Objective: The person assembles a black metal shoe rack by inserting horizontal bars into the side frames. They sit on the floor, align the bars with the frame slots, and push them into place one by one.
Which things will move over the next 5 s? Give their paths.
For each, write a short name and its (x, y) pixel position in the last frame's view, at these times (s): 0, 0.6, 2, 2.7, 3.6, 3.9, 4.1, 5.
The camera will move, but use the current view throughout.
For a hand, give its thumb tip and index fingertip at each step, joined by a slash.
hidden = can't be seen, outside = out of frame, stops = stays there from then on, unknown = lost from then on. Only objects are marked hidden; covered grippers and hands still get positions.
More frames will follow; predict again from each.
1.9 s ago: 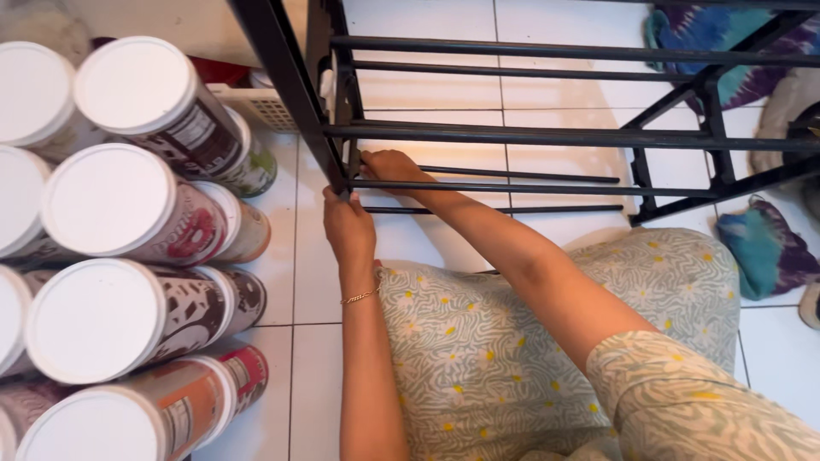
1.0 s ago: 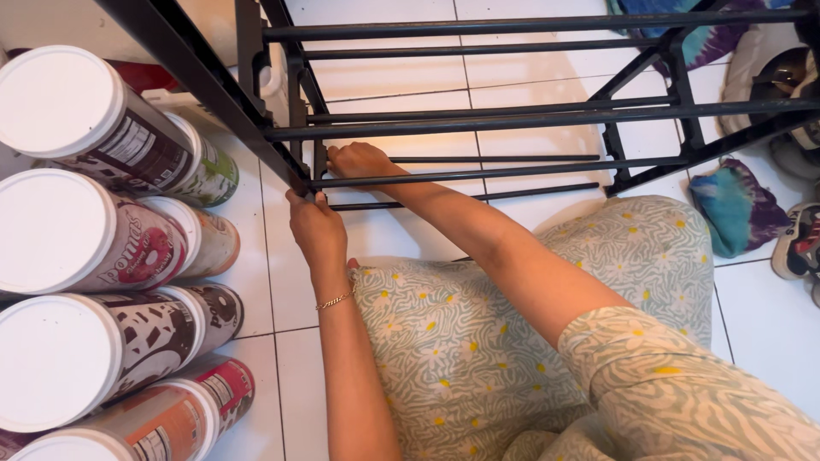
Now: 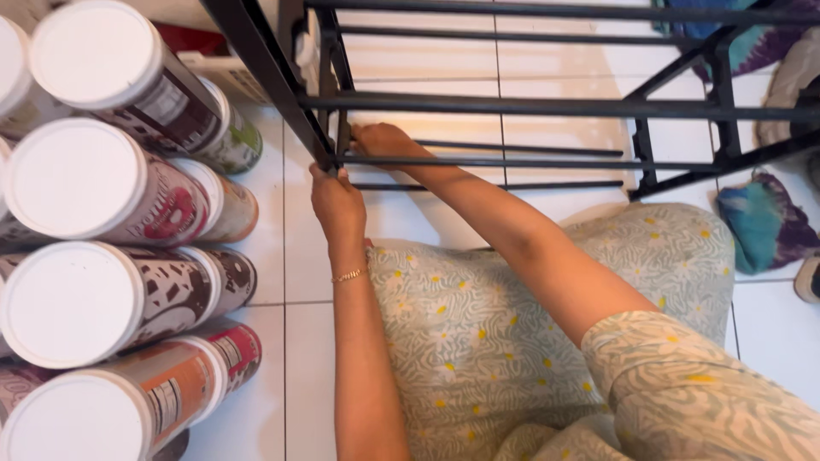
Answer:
black metal shoe rack: (512, 83) (507, 84) (478, 92) (506, 103) (510, 109) (504, 108) (497, 106) (508, 88)
black bar with brown tape: (497, 186) (488, 190) (488, 204) (499, 196) (527, 201) (527, 202) (510, 206) (550, 228)
left hand: (342, 171)/(328, 163) (341, 170)/(328, 164) (587, 208)/(591, 193) (591, 194)/(593, 188) (588, 197)/(597, 191) (591, 196)/(597, 190) (581, 195)/(590, 188) (324, 184)/(299, 183)
right hand: (352, 145)/(361, 134) (355, 192)/(354, 185) (665, 198)/(690, 184) (670, 188)/(676, 188) (663, 187)/(663, 187) (658, 185)/(659, 184) (651, 184)/(651, 183) (665, 185)/(672, 196)

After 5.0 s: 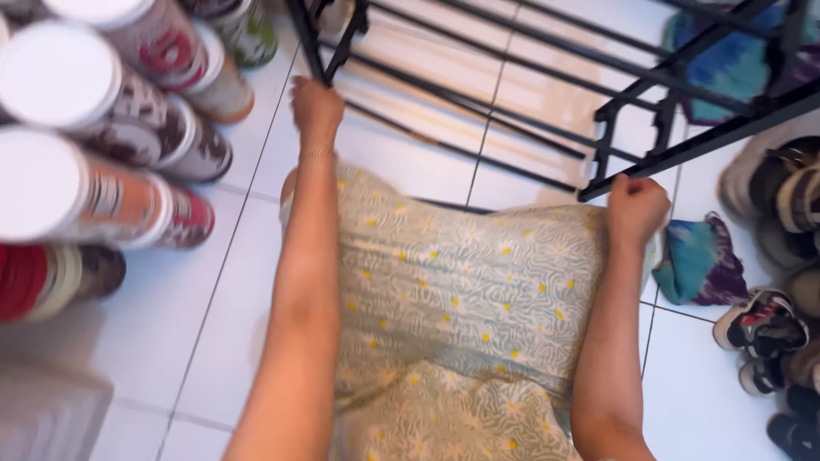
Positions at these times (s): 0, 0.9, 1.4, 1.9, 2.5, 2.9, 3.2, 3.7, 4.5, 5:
black metal shoe rack: (512, 51) (530, 51) (530, 51) (541, 42) (563, 18) (538, 4) outside outside outside outside
plain black metal bar: (448, 205) (448, 205) (450, 203) (480, 174) (796, 167) (755, 106) (780, 118) outside (544, 220) (447, 210)
left hand: (330, 89)/(309, 82) (352, 87)/(322, 42) (362, 75)/(332, 31) outside (337, 23)/(342, 8) (352, 70)/(350, 47) (369, 176)/(351, 173) (312, 154)/(308, 150) outside outside
right hand: (619, 175)/(623, 188) (639, 188)/(679, 178) (483, 205)/(485, 188) (481, 186)/(490, 175) (789, 143)/(763, 146) (800, 60)/(785, 58) (807, 83)/(796, 84) outside/(811, 110) (500, 178)/(491, 196) (386, 178)/(415, 169)

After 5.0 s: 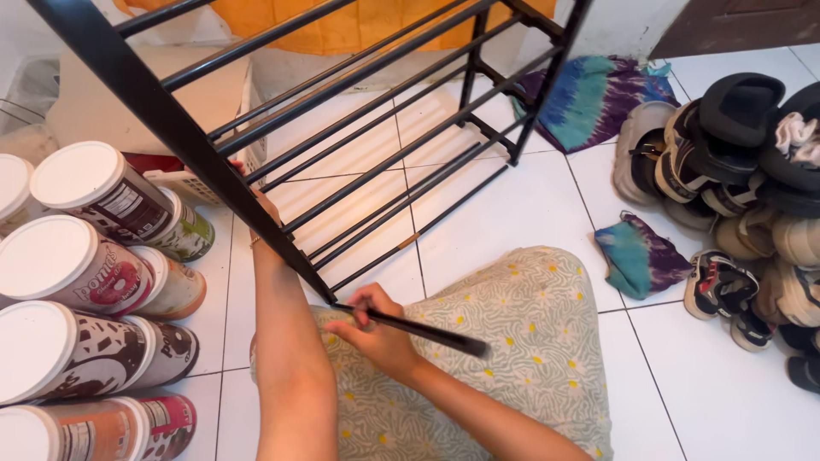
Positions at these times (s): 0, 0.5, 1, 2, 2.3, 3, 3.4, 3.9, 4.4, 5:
black metal shoe rack: (365, 128) (350, 139) (359, 135) (353, 174) (372, 168) (368, 158) (408, 137) (399, 154) (412, 157) (423, 144)
plain black metal bar: (397, 323) (390, 292) (373, 288) (451, 248) (459, 260) (583, 185) (520, 240) (487, 255) (565, 249) (567, 245)
left hand: (238, 165)/(268, 163) (206, 197)/(229, 188) (190, 214)/(205, 201) (326, 265)/(299, 216) (360, 253)/(328, 214) (386, 235)/(347, 216) (346, 220)/(298, 203) (282, 209)/(320, 200) (279, 228)/(331, 227) outside
right hand: (328, 327)/(350, 307) (331, 322)/(357, 304) (334, 317)/(354, 311) (398, 271)/(385, 281) (400, 281)/(388, 277) (521, 200)/(507, 196) (459, 255)/(448, 242) (425, 273)/(438, 260) (476, 264)/(487, 249) (496, 243)/(512, 230)

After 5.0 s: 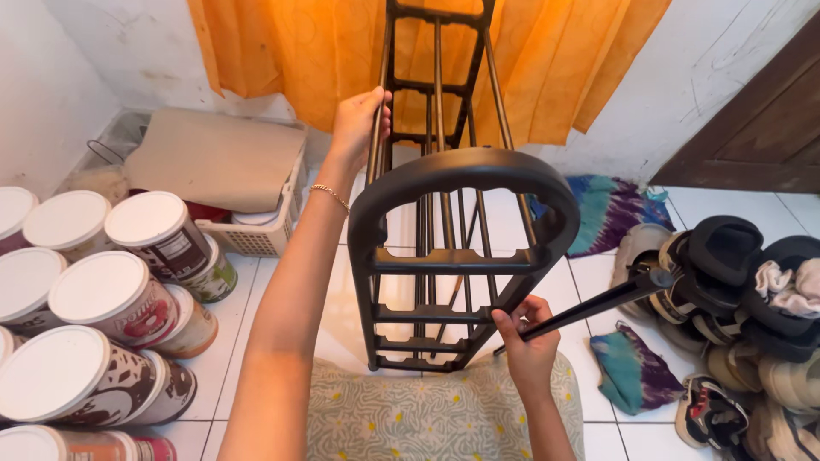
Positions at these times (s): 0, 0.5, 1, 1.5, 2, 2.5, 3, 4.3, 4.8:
black metal shoe rack: (442, 218) (436, 200) (444, 188) (449, 185) (457, 203) (454, 213) (461, 215) (461, 224) (460, 191)
plain black metal bar: (557, 320) (560, 306) (547, 280) (542, 276) (551, 247) (571, 194) (573, 197) (569, 201) (532, 264)
left hand: (379, 88)/(390, 98) (377, 79)/(388, 88) (386, 70)/(396, 81) (336, 73)/(352, 78) (366, 219)/(360, 177) (380, 180)/(393, 168) (384, 173)/(387, 184) (394, 209)/(389, 190) (399, 264)/(393, 240)
right hand: (495, 310)/(510, 301) (492, 303)/(504, 293) (498, 283)/(506, 272) (500, 282)/(506, 271) (525, 253)/(529, 252) (565, 176)/(545, 189) (570, 181)/(545, 190) (559, 199)/(549, 185) (517, 253)/(511, 247)

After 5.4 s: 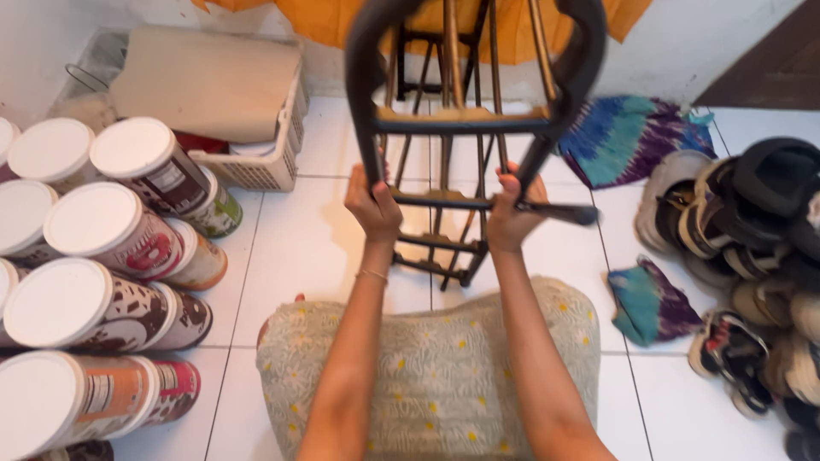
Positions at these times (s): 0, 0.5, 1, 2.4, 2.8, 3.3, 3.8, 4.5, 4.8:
black metal shoe rack: (455, 128) (452, 131) (451, 148) (454, 154) (446, 154) (447, 159) (450, 161) (448, 158) (439, 160)
plain black metal bar: (532, 209) (523, 226) (509, 253) (513, 243) (507, 247) (510, 247) (509, 247) (509, 237) (491, 229)
left hand: (379, 181)/(382, 159) (378, 217)/(376, 198) (394, 216)/(389, 213) (387, 191)/(393, 193) (380, 193)/(394, 198) (362, 232)/(378, 222) (444, 244)/(368, 216) (441, 243)/(377, 226) (437, 245)/(373, 226)
right hand: (509, 179)/(503, 177) (505, 225)/(496, 220) (486, 219)/(483, 222) (492, 215)/(487, 213) (491, 217)/(486, 215) (489, 215)/(484, 215) (490, 210)/(488, 213) (488, 209)/(486, 213) (479, 213)/(485, 214)

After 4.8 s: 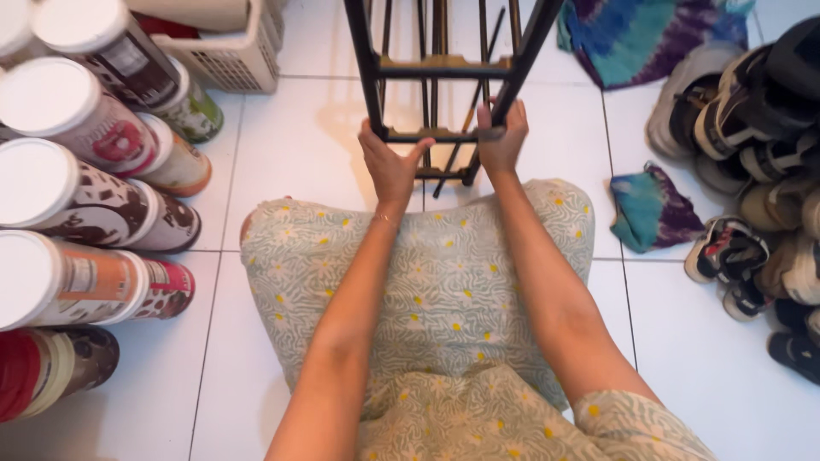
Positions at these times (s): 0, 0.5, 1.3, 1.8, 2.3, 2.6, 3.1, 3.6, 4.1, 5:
black metal shoe rack: (442, 51) (458, 50) outside outside (586, 4) (561, 34) (479, 76) (478, 82) stops
plain black metal bar: (493, 131) (577, 154) (507, 178) (588, 183) stops
left hand: (434, 143)/(368, 120) (350, 159)/(331, 141) (388, 135)/(382, 110) (528, 166)/(531, 162) (421, 160)/(414, 146) (389, 155)/(377, 141) (309, 132)/(307, 108) (286, 112)/(324, 122) (279, 105)/(325, 122) (283, 109)/(330, 126)
right hand: (481, 107)/(488, 111) (544, 135)/(544, 138) (525, 153)/(521, 140) (505, 139)/(568, 112) (607, 114)/(697, 85) (677, 132)/(758, 77) (670, 131)/(723, 120) (334, 130)/(332, 123) (322, 133)/(323, 123) (321, 133)/(327, 129)

